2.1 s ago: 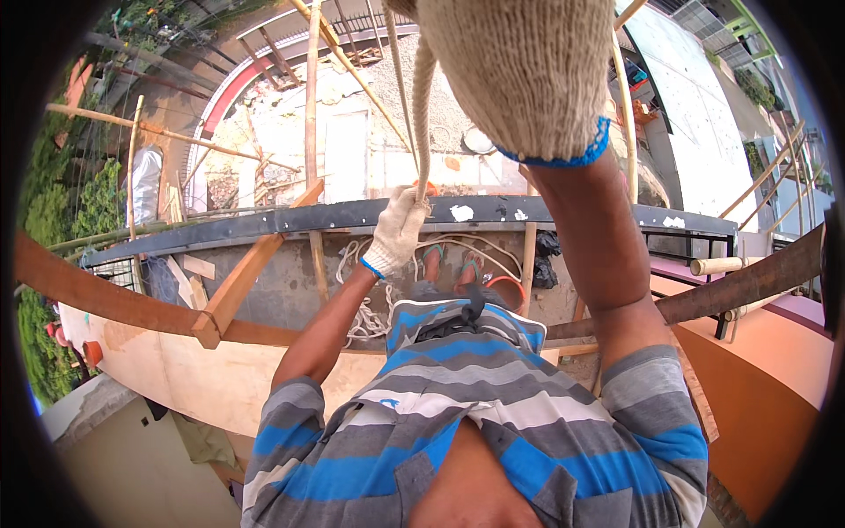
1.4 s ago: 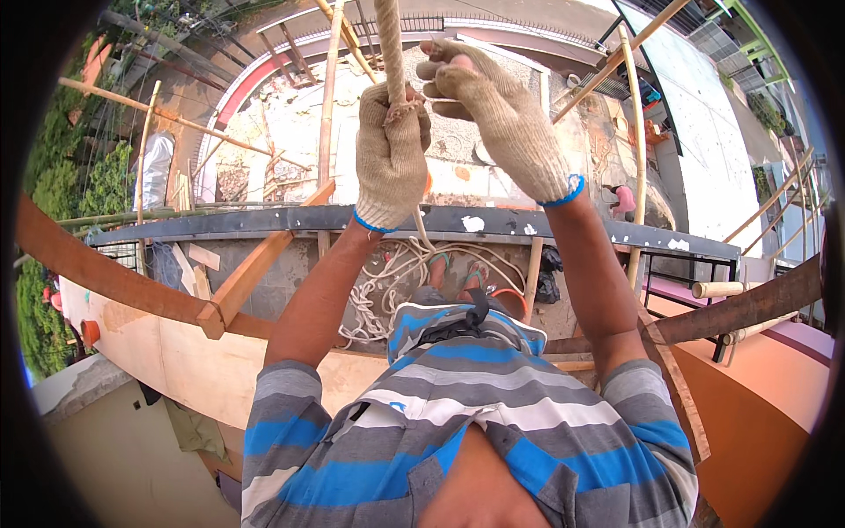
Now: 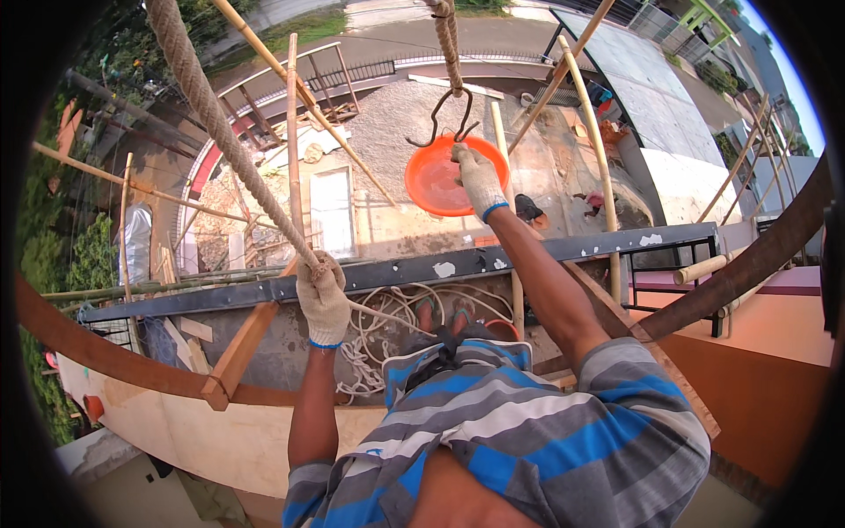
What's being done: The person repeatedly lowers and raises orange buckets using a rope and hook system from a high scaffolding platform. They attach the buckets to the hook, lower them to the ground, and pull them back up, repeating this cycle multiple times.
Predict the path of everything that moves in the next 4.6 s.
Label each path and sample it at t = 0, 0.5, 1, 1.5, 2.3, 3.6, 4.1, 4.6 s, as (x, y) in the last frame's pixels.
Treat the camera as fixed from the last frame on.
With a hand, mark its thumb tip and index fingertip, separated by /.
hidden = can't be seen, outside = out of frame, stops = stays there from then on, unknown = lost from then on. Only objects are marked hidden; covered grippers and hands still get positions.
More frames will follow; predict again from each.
thick beige rope: (306, 253) (372, 166) (350, 194) (330, 198) (338, 270) (334, 278) (359, 237) (408, 246)
metal double hook: (446, 119) (389, 106) (376, 120) (343, 85) (343, 85) (343, 85) (376, 84) (356, 133)
orange bucket with wire handle: (453, 174) (430, 193) (459, 186) (518, 295) (460, 378) (466, 372) (468, 365) (468, 365)
left hand: (320, 258)/(324, 258) (385, 141)/(350, 104) (361, 134)/(362, 127) (354, 195)/(357, 187) (353, 257)/(359, 247) (366, 275)/(364, 261) (394, 269)/(388, 255) (396, 285)/(393, 264)
right hand: (460, 151)/(453, 157) (458, 157)/(445, 159) (514, 167)/(496, 163) (584, 327)/(573, 323) (472, 388)/(469, 389) (475, 355)/(478, 347) outside (351, 11)/(362, 4)

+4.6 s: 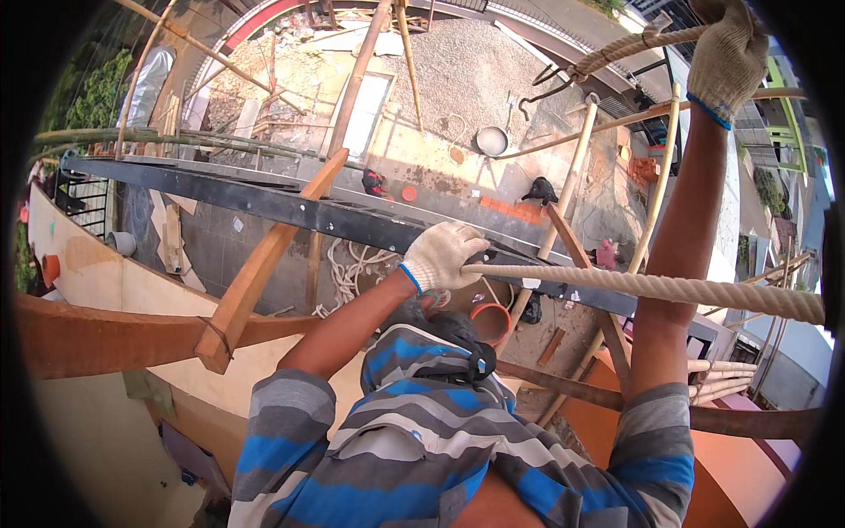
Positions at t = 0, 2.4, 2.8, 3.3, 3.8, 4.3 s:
thick beige rope: (554, 275) (584, 376) (568, 365) (549, 359) stops
left hand: (481, 272)/(490, 248) (567, 147)/(562, 141) (546, 103)/(540, 95) (483, 140)/(477, 135) (480, 148)/(469, 146) (475, 146)/(466, 142)
right hand: (685, 13)/(686, 11) (615, 380)/(607, 372) (605, 364)/(592, 356) (586, 352)/(578, 344) stops

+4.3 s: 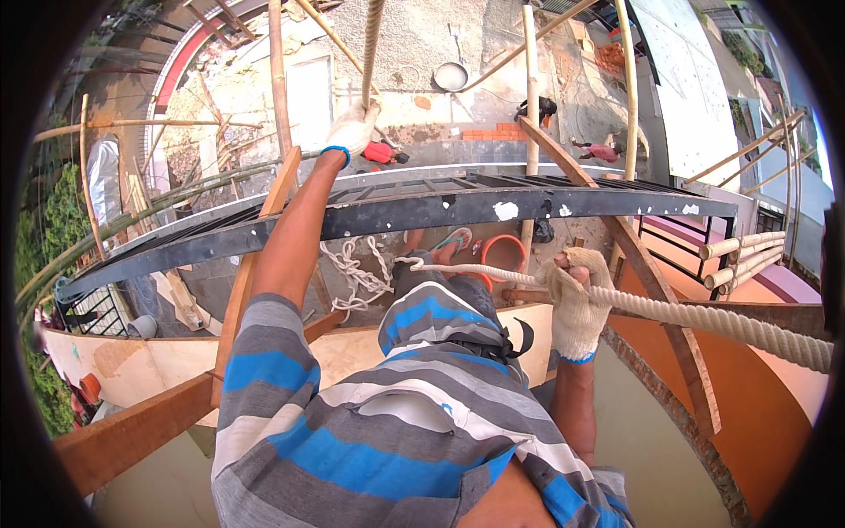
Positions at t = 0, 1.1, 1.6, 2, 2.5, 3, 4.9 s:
thick beige rope: (541, 281) (561, 243) (548, 120) outside (639, 378) (665, 278) (461, 201)
left hand: (378, 106)/(371, 106) (623, 49)/outside unknown
right hand: (572, 268)/(555, 259) (485, 241)/(486, 240) (469, 261)/(470, 252) (707, 228)/(640, 154) unknown

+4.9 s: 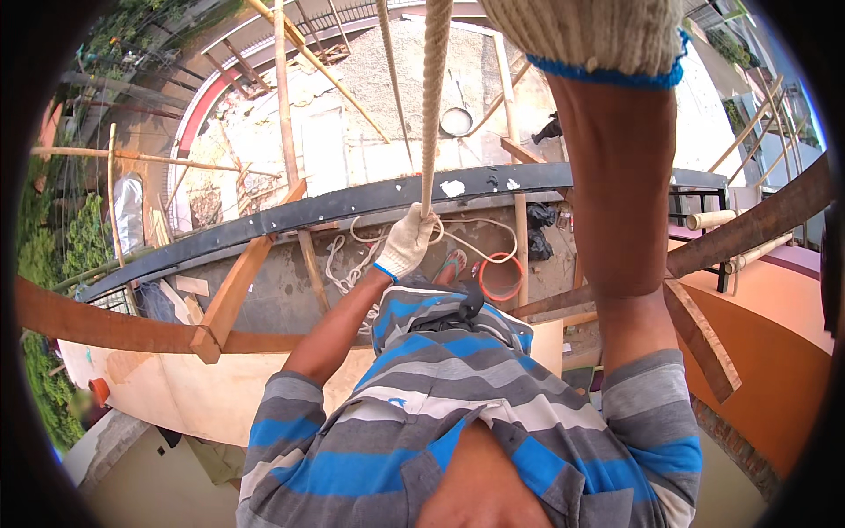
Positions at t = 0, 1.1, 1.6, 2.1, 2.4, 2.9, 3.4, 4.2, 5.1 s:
thick beige rope: (428, 185) (395, 187) (398, 172) (342, 141) (334, 175) (349, 149) (370, 135) (395, 43) (350, 107)
metal double hook: hidden hidden (456, 92) (520, 38) (513, 34) (475, 12) (430, 37) (452, 4) (420, 34)
orange bucket with wire handle: hidden (364, 181) (452, 127) (504, 79) (483, 94) (443, 100) (453, 85) (474, 103) (567, 259)

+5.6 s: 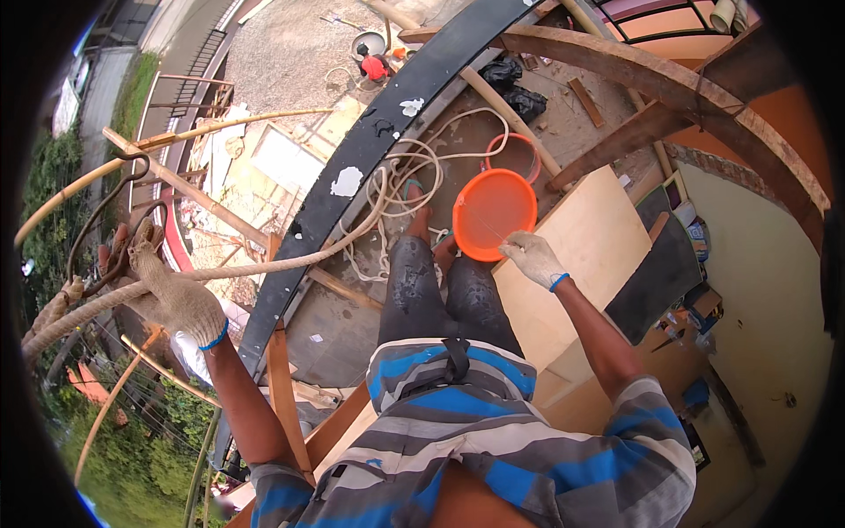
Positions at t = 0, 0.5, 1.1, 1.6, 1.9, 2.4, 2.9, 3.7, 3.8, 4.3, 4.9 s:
thick beige rope: (198, 275) (236, 331) (268, 344) (261, 335) (383, 178) stops
metal double hook: (119, 218) (118, 253) (131, 263) hidden hidden hidden hidden hidden hidden hidden (104, 224)
orange bucket with wire handle: (508, 203) (508, 203) (508, 203) (508, 203) (508, 203) (508, 211) (508, 210) (509, 218) (511, 219) (515, 206) (466, 255)
orange bucket with wire handle: (495, 215) (459, 209) (461, 195) (457, 196) (457, 196) (457, 196) (459, 194) (444, 223) (441, 229) (413, 292) (450, 436)
left hand: (140, 247)/(111, 244) (121, 316)/(115, 302) (126, 334)/(116, 319) (129, 322)/(125, 310) (243, 344)/(210, 332) (448, 223)/(436, 223) (450, 207)/(457, 215) (442, 230)/(448, 237) (443, 234)/(449, 239) (416, 295)/(426, 296) (446, 443)/(464, 443)
right hand: (505, 249)/(508, 247) (468, 232)/(471, 231) (473, 231)/(476, 228) (463, 220)/(469, 211) (494, 227)/(503, 219) (503, 228)/(509, 225) (515, 225)/(512, 235) (534, 223)/(530, 230) (540, 222)/(537, 229) (538, 198)/(543, 205) (472, 252)/(483, 232)

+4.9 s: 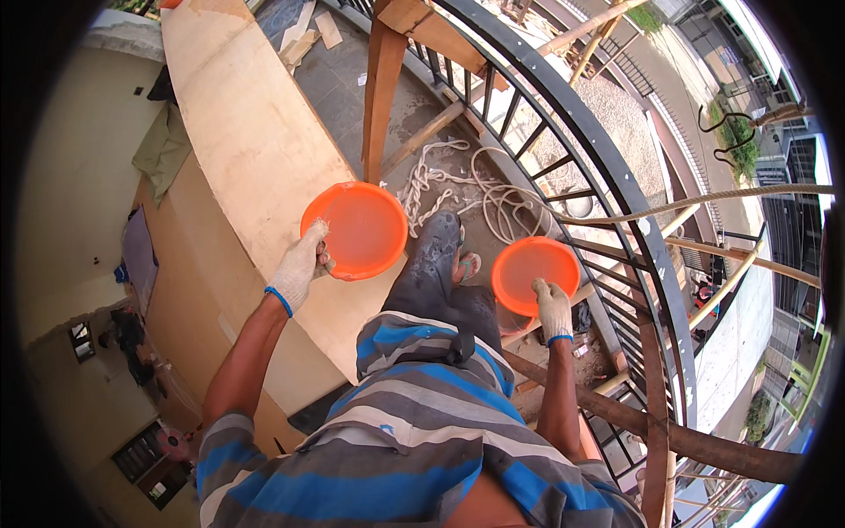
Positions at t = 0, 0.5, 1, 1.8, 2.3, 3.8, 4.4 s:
orange bucket with wire handle: (535, 276) (422, 220) (250, 159) (291, 40) (324, 52) outside outside
orange bucket with wire handle: (354, 231) (319, 298) (336, 335) (325, 352) (290, 322) (204, 118) (197, 87)
left hand: (324, 221)/(319, 245) (298, 303)/(306, 320) (318, 358)/(330, 371) (305, 384)/(323, 387) (258, 361)/(277, 361) (173, 148)/(182, 146) (172, 113)/(180, 111)
right hand: (537, 281)/(538, 290) (423, 228)/(450, 231) (244, 122)/(269, 131) (271, 5)/(286, 11) (314, 22)/(325, 31) outside outside

